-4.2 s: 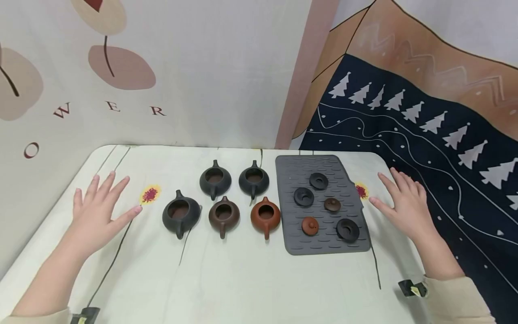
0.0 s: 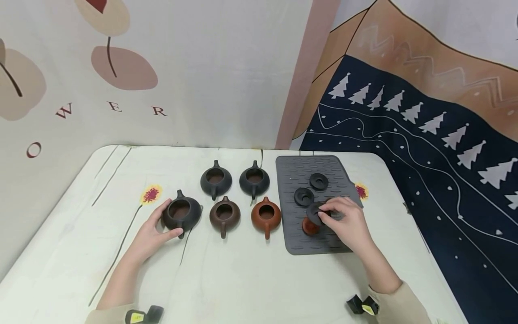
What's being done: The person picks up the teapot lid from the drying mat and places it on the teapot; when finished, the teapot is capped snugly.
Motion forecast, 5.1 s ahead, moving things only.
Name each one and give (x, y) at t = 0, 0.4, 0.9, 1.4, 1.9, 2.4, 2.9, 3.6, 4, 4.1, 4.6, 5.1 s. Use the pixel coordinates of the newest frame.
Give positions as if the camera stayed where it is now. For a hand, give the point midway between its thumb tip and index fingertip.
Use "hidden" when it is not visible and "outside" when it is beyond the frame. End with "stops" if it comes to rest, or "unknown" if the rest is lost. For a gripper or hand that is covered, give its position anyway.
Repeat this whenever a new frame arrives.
large black teapot lid: (317, 213) (301, 208) (281, 203) (254, 204) (224, 209) (201, 210) (185, 207) (174, 208) stops
right hand: (312, 213) (296, 207) (275, 202) (248, 204) (219, 208) (196, 209) (178, 204) (166, 204) stops

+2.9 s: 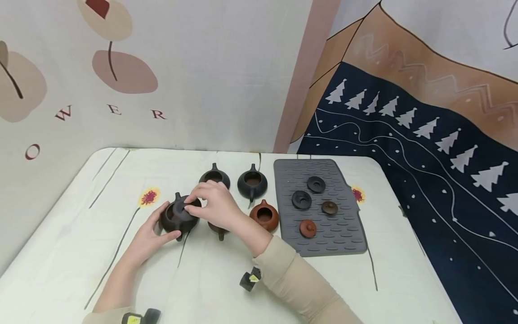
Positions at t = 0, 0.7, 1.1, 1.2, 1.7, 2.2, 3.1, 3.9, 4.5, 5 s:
large black teapot lid: (184, 209) (173, 210) stops
right hand: (177, 207) (165, 206) (165, 207) (165, 207) (165, 209) (167, 206) (206, 211) (257, 211) (293, 206) (314, 204)

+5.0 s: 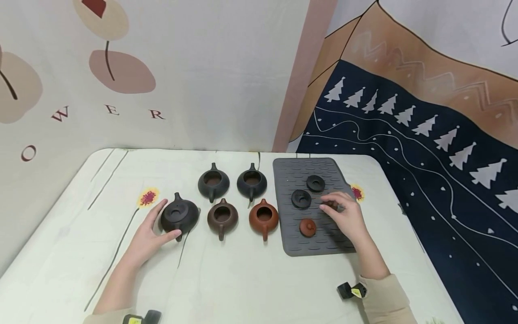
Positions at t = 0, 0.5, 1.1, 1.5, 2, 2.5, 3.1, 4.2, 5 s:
brown teapot lid: (329, 206) (329, 206) (329, 206) (329, 206) (329, 206) (329, 206) (321, 204) (277, 201) (239, 207)
left hand: (165, 214) (171, 213) (199, 221) (211, 222) stops
right hand: (314, 203) (324, 202) (325, 204) (324, 205) (325, 205) (324, 203) (315, 203) (272, 201) (233, 206)

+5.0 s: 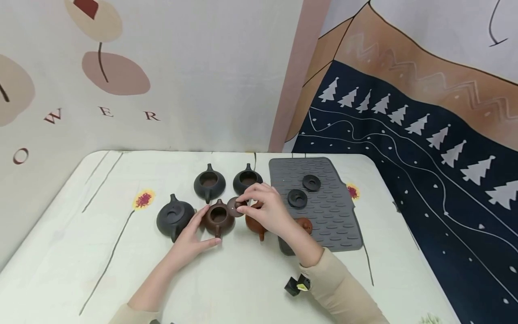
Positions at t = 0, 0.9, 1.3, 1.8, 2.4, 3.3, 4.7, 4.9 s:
brown teapot lid: (236, 207) (218, 213) stops
right hand: (230, 206) (213, 211) (209, 211) (209, 212) (220, 206) (271, 212) (300, 227) (300, 226)

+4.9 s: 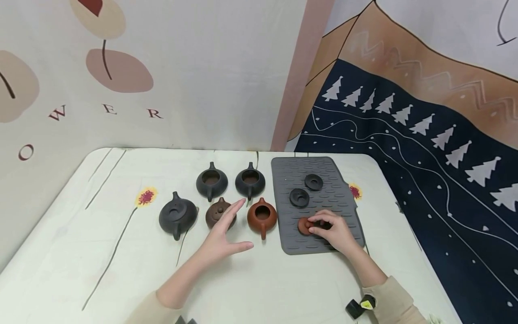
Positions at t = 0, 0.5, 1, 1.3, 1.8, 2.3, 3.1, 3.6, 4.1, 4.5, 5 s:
red clay teapot lid: (306, 226) (306, 226) (306, 226) (305, 226) (300, 223) (288, 215) (269, 212) (264, 211) stops
right hand: (301, 225) (301, 225) (301, 226) (301, 225) (296, 223) (283, 216) (264, 211) (258, 210) (256, 211) (256, 211) (268, 204)

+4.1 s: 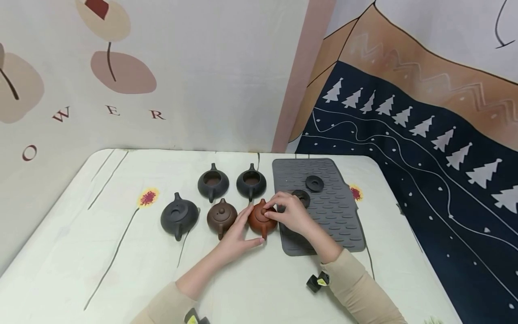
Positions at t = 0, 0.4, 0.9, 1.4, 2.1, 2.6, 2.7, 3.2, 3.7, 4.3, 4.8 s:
right hand: (257, 212) (257, 212) (268, 205) (284, 202) (297, 200) (297, 198) (296, 199) (295, 198) (294, 196) (293, 197) (291, 191)

